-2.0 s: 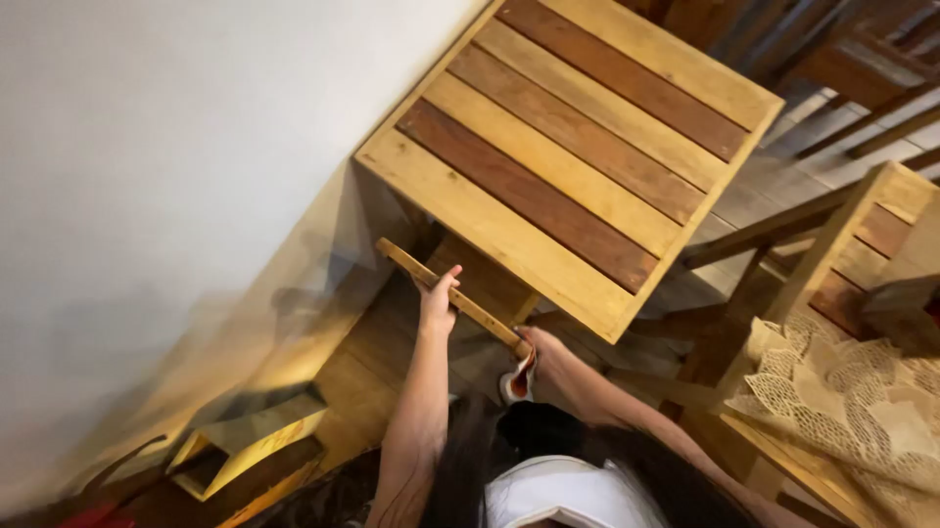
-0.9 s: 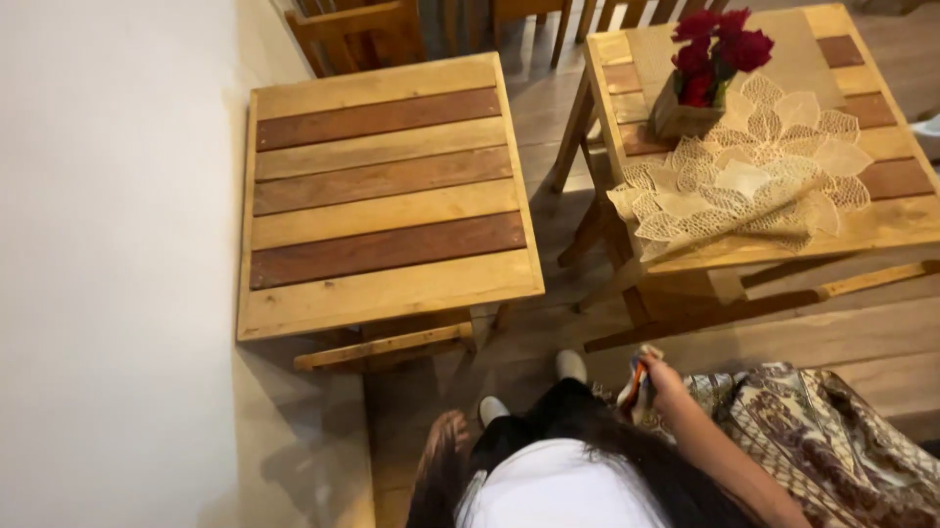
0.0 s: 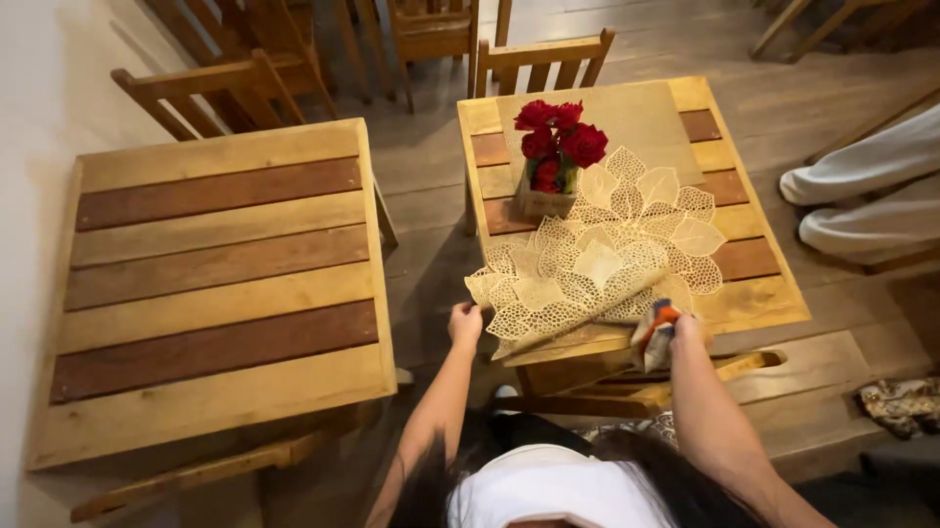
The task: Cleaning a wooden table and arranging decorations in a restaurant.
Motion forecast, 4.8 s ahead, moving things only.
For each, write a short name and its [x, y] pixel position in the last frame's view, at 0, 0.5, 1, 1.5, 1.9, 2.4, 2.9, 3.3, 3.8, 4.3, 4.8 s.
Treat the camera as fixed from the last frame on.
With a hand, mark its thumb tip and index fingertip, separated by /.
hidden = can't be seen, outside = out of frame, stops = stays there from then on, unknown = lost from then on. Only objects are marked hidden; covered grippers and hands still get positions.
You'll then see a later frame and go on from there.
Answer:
crumpled cleaning cloth: [656, 333] [649, 317] [653, 310] [651, 301] [646, 295] [645, 297] [654, 313] [719, 268] [661, 445] stops
square striped wooden table: [624, 220] [627, 185] [634, 159] [628, 148] [622, 141] [635, 144] [551, 229] stops
gold flower-shaped lace placemat: [566, 286] [566, 286] [566, 286] [566, 286] [566, 286] [566, 286] [566, 286] [566, 286] [452, 405] outside outside
left hand: [474, 301]/[471, 300] [478, 259]/[492, 264] [471, 244]/[493, 245] [471, 236]/[492, 240] [466, 233]/[486, 235] [469, 227]/[488, 228] [451, 274]/[471, 277] [453, 371]/[462, 372] [445, 369]/[431, 369] [325, 442]/[315, 414] [78, 508]/[71, 512]
right hand: [680, 302]/[668, 298] [669, 288]/[654, 291] [670, 284]/[650, 287] [671, 272]/[653, 275] [665, 268]/[650, 271] [668, 272]/[652, 273] [666, 278]/[653, 288] [719, 269]/[752, 252] [584, 280]/[597, 270] [466, 345]/[473, 341] [157, 353]/[150, 341]

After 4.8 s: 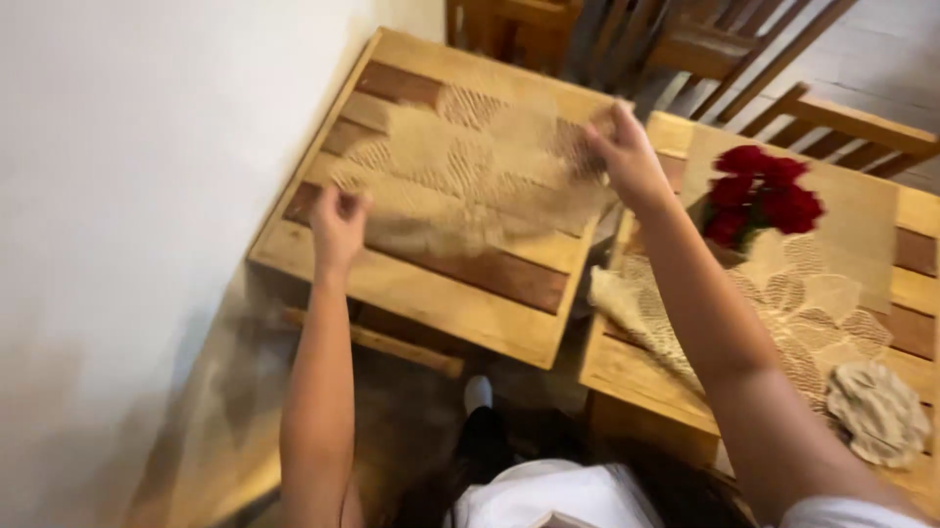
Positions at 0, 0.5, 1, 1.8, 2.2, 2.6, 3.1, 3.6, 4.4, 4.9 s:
crumpled cleaning cloth: [875, 414] [875, 414] [875, 414] [875, 414] [875, 414] [875, 414] [875, 414] [875, 414] [875, 414] outside
square striped wooden table: [778, 301] [778, 301] [778, 301] [778, 301] [778, 301] [767, 362] [762, 358] [746, 351] [751, 354] [723, 362]
gold flower-shaped lace placemat: [467, 173] [469, 157] [472, 155] [452, 261] stops
left hand: [369, 194]/[357, 194] [397, 231]/[399, 215] [439, 252]/[439, 227] [497, 277]/[494, 251] [577, 422]/[546, 390] [558, 423]/[558, 421] [564, 422]/[563, 418] [549, 417]/[548, 417] [551, 397]/[550, 398] [560, 442]/[539, 418]
right hand: [586, 126]/[589, 117] [575, 164]/[562, 162] [474, 219]/[492, 180] [585, 239]/[582, 221] outside outside outside outside [939, 520]/outside [796, 489]/[875, 481]

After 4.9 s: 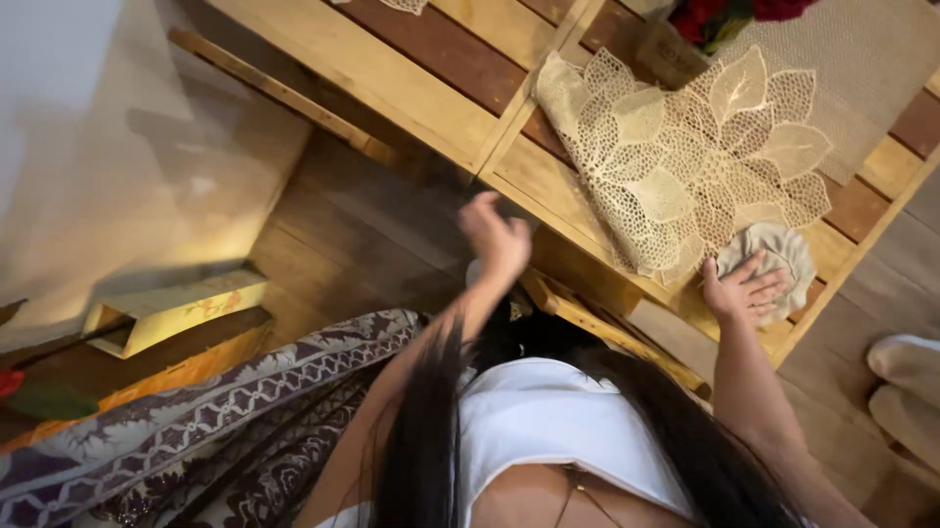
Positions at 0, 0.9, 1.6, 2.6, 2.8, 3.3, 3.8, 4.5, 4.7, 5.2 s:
wooden chair with slatted back: [602, 315] [602, 315] [602, 315] [602, 315] [602, 315] [602, 315] [465, 291] [558, 254] [551, 272] [533, 345]
crumpled cleaning cloth: [767, 270] [729, 285] [707, 290] [623, 269] [623, 269] [623, 269] [623, 269] [783, 259] [774, 228] [678, 225]
gold flower-shaped lace placemat: [620, 164] [582, 132] [500, 64] [519, 5] outside stops
red roses in wooden box vase: [705, 26] [705, 26] [705, 26] outside outside outside outside [748, 27] stops
left hand: [513, 220]/[494, 196] [540, 188]/[538, 183] [456, 109]/[450, 101] [519, 91]/[508, 62] [511, 105]/[484, 74] [459, 277]/[446, 263] [516, 308]/[499, 290] [514, 271]/[473, 251] [509, 272]/[468, 256] [505, 314]/[475, 306]
right hand: [705, 258]/[767, 250] [655, 276]/[724, 256] [668, 282]/[723, 266] [668, 67]/[682, 48] [653, 61]/[675, 32] [640, 57]/[655, 32] [644, 99]/[660, 59] [733, 267]/[716, 226] [749, 218]/[734, 188] [651, 228]/[631, 211]

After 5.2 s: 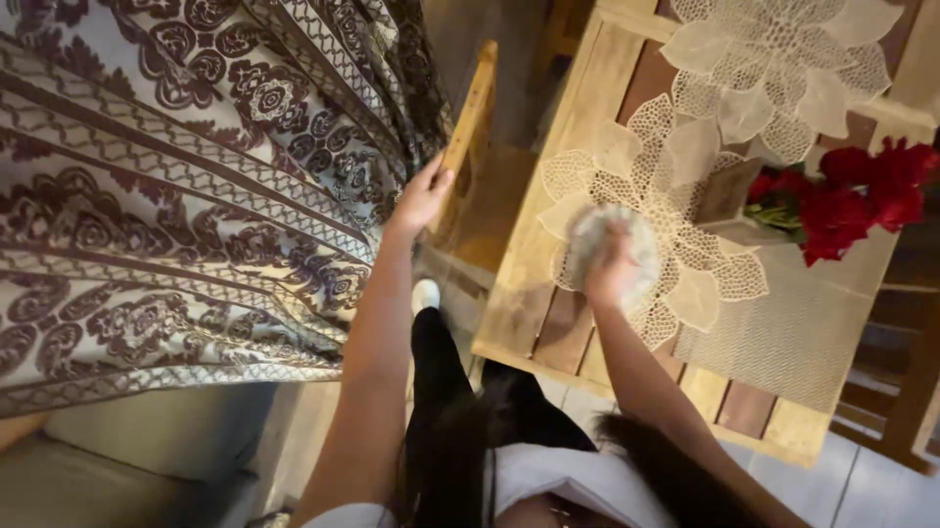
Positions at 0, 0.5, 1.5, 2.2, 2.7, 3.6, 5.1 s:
wooden chair with slatted back: [477, 169] [438, 158] [442, 150] [410, 164] [392, 172] [373, 159] [375, 160]
crumpled cleaning cloth: [613, 255] [464, 203] [466, 93] [413, 182] [366, 193] [392, 186] [357, 238]
left hand: [455, 177]/[444, 150] [411, 169]/[430, 164] [445, 175]/[435, 153] [393, 177]/[392, 162] [340, 166]/[340, 154] [336, 161]/[337, 147] [335, 161]/[337, 145]
right hand: [594, 245]/[599, 222] [478, 196]/[477, 191] [475, 81]/[485, 70] [408, 198]/[418, 185] [373, 202]/[369, 192] [410, 179]/[409, 168] [363, 257]/[372, 236]

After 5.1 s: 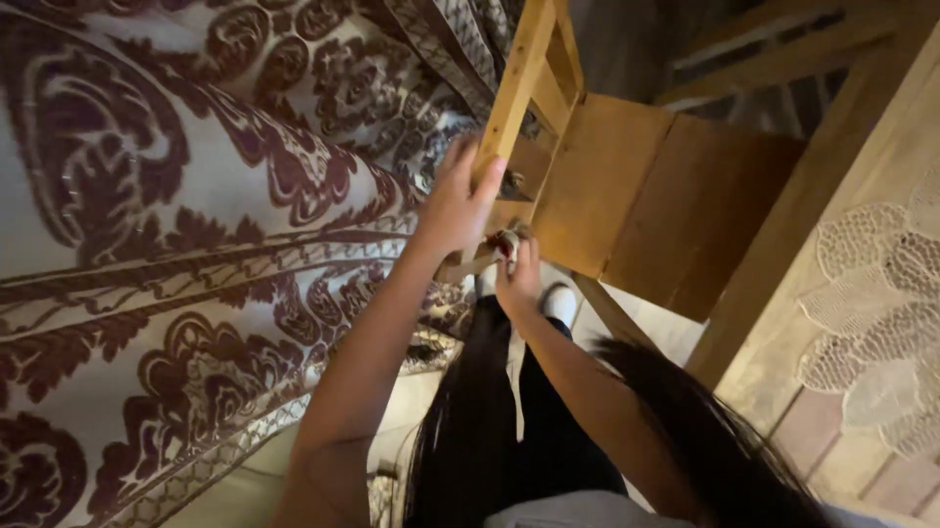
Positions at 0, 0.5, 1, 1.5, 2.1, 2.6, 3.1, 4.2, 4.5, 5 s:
wooden chair with slatted back: [587, 176] [601, 183] [587, 171] [587, 157] [578, 154] [582, 162] [586, 164] [565, 165] [574, 159] [630, 193]
crumpled cleaning cloth: [508, 245] [581, 212] [553, 150] [562, 184] [753, 150] [666, 228] [738, 264] [711, 351] [796, 269] [889, 412]
left hand: [500, 164]/[490, 134] [499, 159]/[492, 133] [480, 174]/[461, 141] [485, 181]/[475, 143] [470, 167]/[459, 129] [470, 156]/[462, 123] [471, 157]/[463, 134] [519, 163]/[505, 120] [547, 176]/[528, 132] [574, 247]/[566, 205]
right hand: [502, 257]/[514, 233] [567, 220]/[572, 210] [554, 149]/[546, 140] [560, 241]/[546, 215] [614, 182]/[610, 150] [602, 254]/[615, 226] [596, 257]/[608, 228] [688, 381]/[655, 344] [691, 303]/[696, 253] [794, 406]/[787, 366]

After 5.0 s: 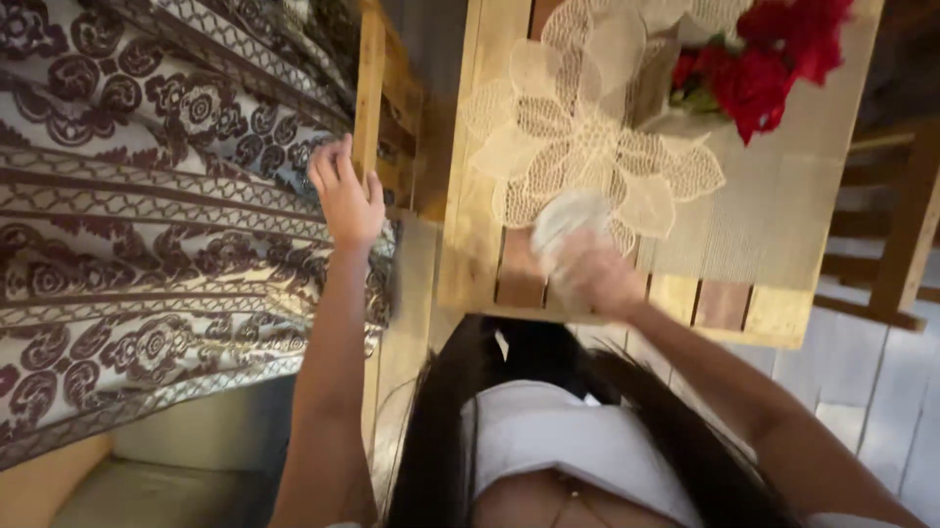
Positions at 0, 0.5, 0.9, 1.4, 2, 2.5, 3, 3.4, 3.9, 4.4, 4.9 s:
wooden chair with slatted back: [389, 125] [413, 134] stops
crumpled cleaning cloth: [571, 235] [679, 253] [713, 267] [717, 299] [691, 298] [691, 298] [691, 298] [691, 298] [637, 289] [746, 252] [728, 277]
gold flower-shaped lace placemat: [590, 135] [590, 135] [590, 135] [605, 157] [613, 154] [550, 205] [547, 204] [545, 220] [551, 222] [559, 243] [565, 244]
red roses in wooden box vase: [734, 70] [734, 70] [734, 70] [734, 70] [717, 67] outside [699, 3] stops
rectangular woven beige placemat: [756, 176] [756, 176] [756, 176] [756, 176] [756, 176] [756, 176] [813, 138] [791, 168] [803, 184] stops
left hand: [373, 176]/[347, 139] [489, 292]/[482, 278] [519, 200]/[479, 201] [522, 206]/[494, 201] [521, 202]/[503, 185] [455, 262]/[408, 249] [475, 272]/[438, 262] [480, 270]/[452, 243] [479, 263]/[435, 237] [472, 281]/[478, 245] [472, 288]/[477, 260]
right hand: [575, 279]/[562, 249] [643, 310]/[631, 272] [691, 315]/[667, 278] [686, 299]/[676, 265] [679, 141]/[696, 67] [675, 70]/outside [707, 184]/[760, 149] [682, 189]/[740, 160] [626, 289]/[618, 259] [683, 259]/[692, 218] [654, 243]/[661, 229]

